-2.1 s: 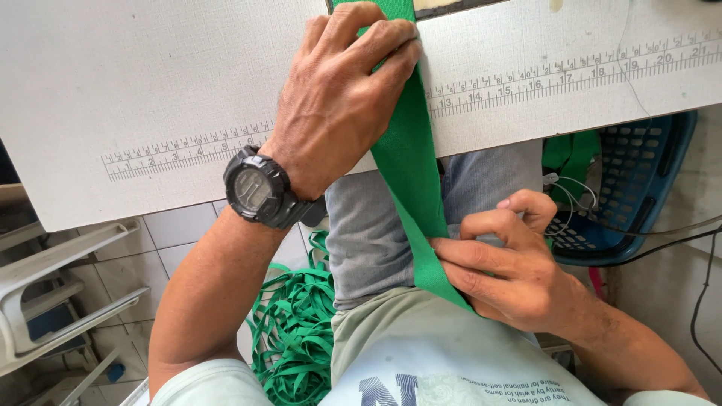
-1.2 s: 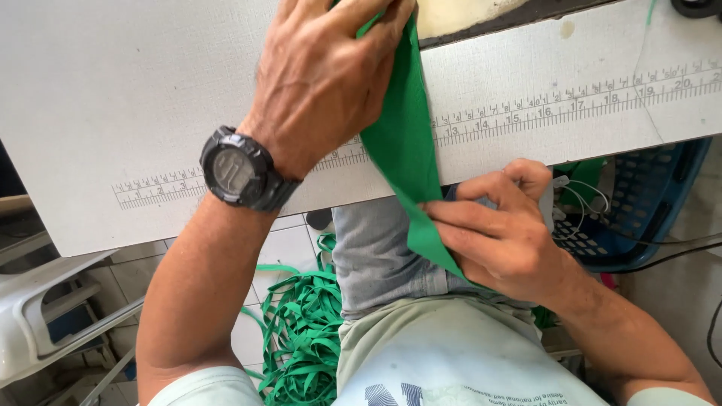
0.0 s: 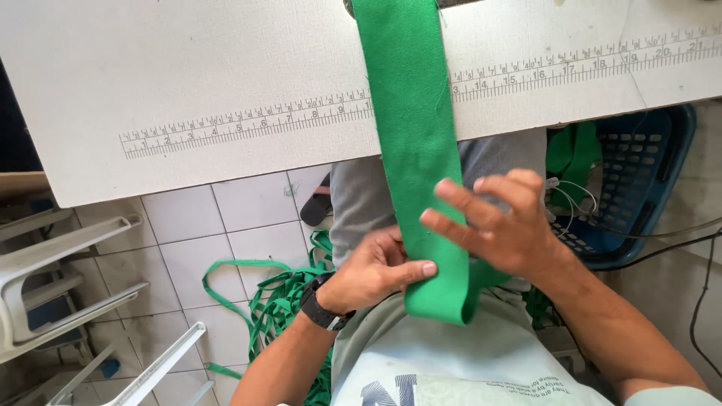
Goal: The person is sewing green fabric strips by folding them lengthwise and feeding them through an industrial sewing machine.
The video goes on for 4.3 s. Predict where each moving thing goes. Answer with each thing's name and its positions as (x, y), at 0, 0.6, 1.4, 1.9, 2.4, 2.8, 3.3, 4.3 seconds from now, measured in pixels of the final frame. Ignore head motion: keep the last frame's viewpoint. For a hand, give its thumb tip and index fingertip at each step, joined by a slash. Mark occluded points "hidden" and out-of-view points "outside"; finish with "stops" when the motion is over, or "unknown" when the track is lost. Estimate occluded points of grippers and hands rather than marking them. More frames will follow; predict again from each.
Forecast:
wide green fabric strip: (417, 152) (421, 171) (424, 171) (420, 173) (417, 152) (415, 99) (409, 135) (423, 167)
left hand: (433, 267)/(431, 249) (403, 77)/(440, 49) (425, 65)/(434, 62) (433, 102)/(436, 71) (431, 89)/(430, 43) (428, 20)/outside (415, 21)/outside (420, 47)/(431, 49)
right hand: (446, 214)/(430, 207) (452, 258)/(436, 259) (450, 251)/(436, 256) (448, 251)/(428, 257) (453, 225)/(425, 236) (442, 170)/(419, 180) (419, 238)/(409, 240) (462, 276)/(433, 280)

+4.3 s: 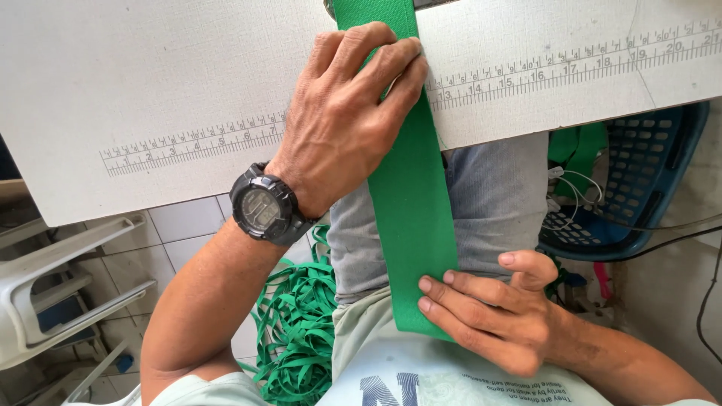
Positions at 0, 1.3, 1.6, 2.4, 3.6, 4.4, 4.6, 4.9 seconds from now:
wide green fabric strip: (411, 186) (396, 122) (400, 149) (409, 196) (398, 136) (416, 154) stops
left hand: (403, 59)/(415, 61) outside unknown
right hand: (453, 299)/(424, 300) (412, 197)/(403, 206) (412, 245)/(404, 245) (460, 306)/(424, 318) (410, 211)/(402, 218) (427, 226)/(422, 242) (424, 223)/(416, 235) (432, 231)/(420, 236)

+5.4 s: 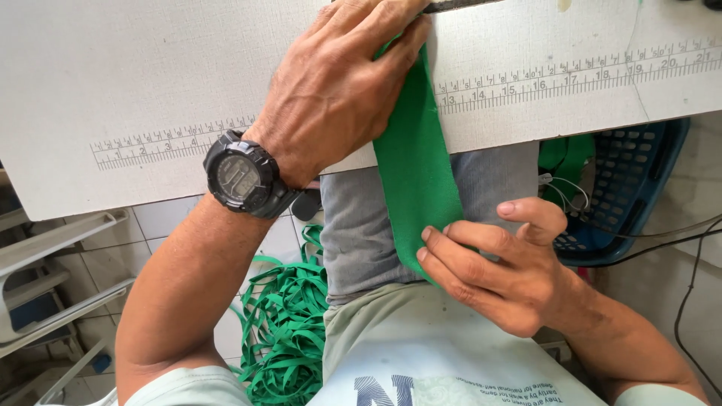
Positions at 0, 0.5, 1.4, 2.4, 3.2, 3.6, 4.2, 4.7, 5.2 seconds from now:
wide green fabric strip: (414, 152) (414, 157) (413, 132) (418, 133) (411, 79) (414, 84) (420, 80) (413, 32) (409, 35)
left hand: (405, 44)/(424, 24) (415, 58)/(425, 28) (413, 28)/(430, 7) (416, 52)/(423, 24) outside (408, 11)/outside (408, 19)/outside outside/(377, 5) unknown
right hand: (437, 249)/(428, 259) (437, 249)/(422, 252) (418, 202)/(413, 211) (421, 206)/(412, 215) (405, 125)/(403, 133) (406, 125)/(409, 144) (405, 124)/(409, 142) (404, 55)/(399, 81) (392, 61)/(398, 74)

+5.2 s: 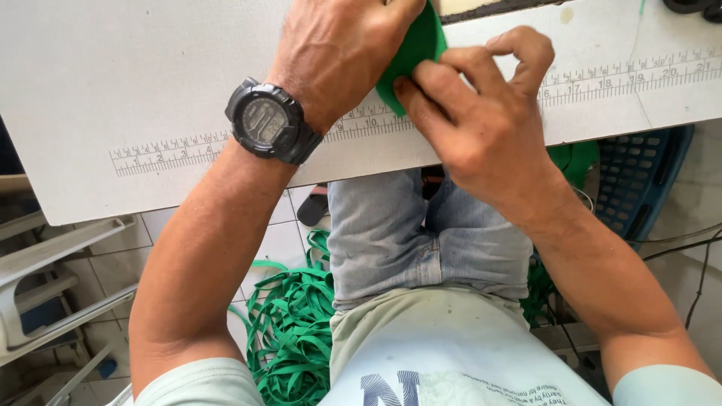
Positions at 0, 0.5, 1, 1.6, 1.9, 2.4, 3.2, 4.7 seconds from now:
wide green fabric strip: (415, 47) (425, 49) (427, 37) (407, 2) outside outside outside outside
right hand: (399, 72)/(405, 84) (415, 78)/(406, 92) (413, 82)/(408, 92) (397, 21)/(387, 34) (438, 76)/(455, 67) (443, 24)/(432, 7) (450, 30)/(437, 24) (441, 51)/(444, 34)

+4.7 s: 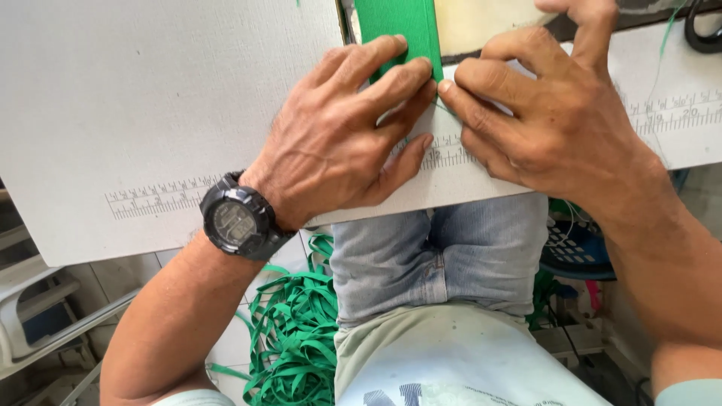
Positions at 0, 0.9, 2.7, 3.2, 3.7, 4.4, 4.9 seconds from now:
wide green fabric strip: (404, 25) outside hidden hidden (92, 38) (271, 103) (284, 64)
left hand: (432, 132)/(431, 84) (416, 94)/(424, 47) unknown
right hand: (451, 98)/(454, 81) (451, 54)/(444, 40) unknown

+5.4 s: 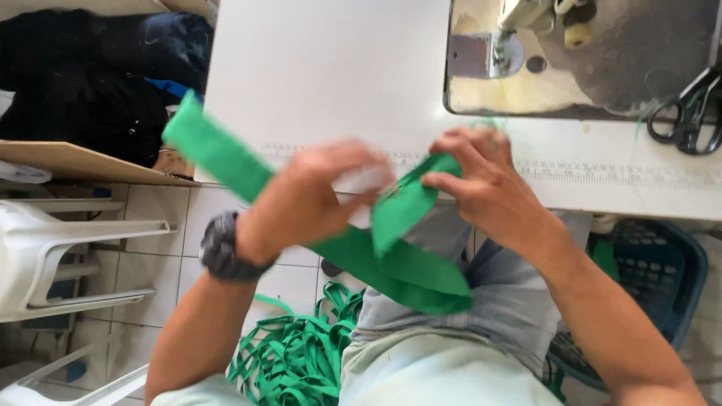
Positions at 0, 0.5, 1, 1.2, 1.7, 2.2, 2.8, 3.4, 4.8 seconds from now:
wide green fabric strip: (389, 259) (425, 248) (496, 223) (521, 252) (503, 262) (485, 250) (530, 221) (520, 244) (514, 220)
left hand: (392, 200)/(393, 177) (506, 108)/(517, 97) (471, 75)/(491, 67) (477, 76)/(481, 76) (484, 103)/(494, 101) (494, 75)/(487, 83) (455, 53)/(479, 45) (456, 79)/(495, 73) (459, 74)/(481, 66)
right hand: (453, 165)/(429, 176) (462, 220)/(434, 213) (480, 183)/(492, 156) (501, 189)/(516, 152) (496, 226)/(487, 224) (511, 248)/(493, 251) (517, 137)/(512, 131) (535, 143)/(516, 113) (496, 133)/(513, 112)

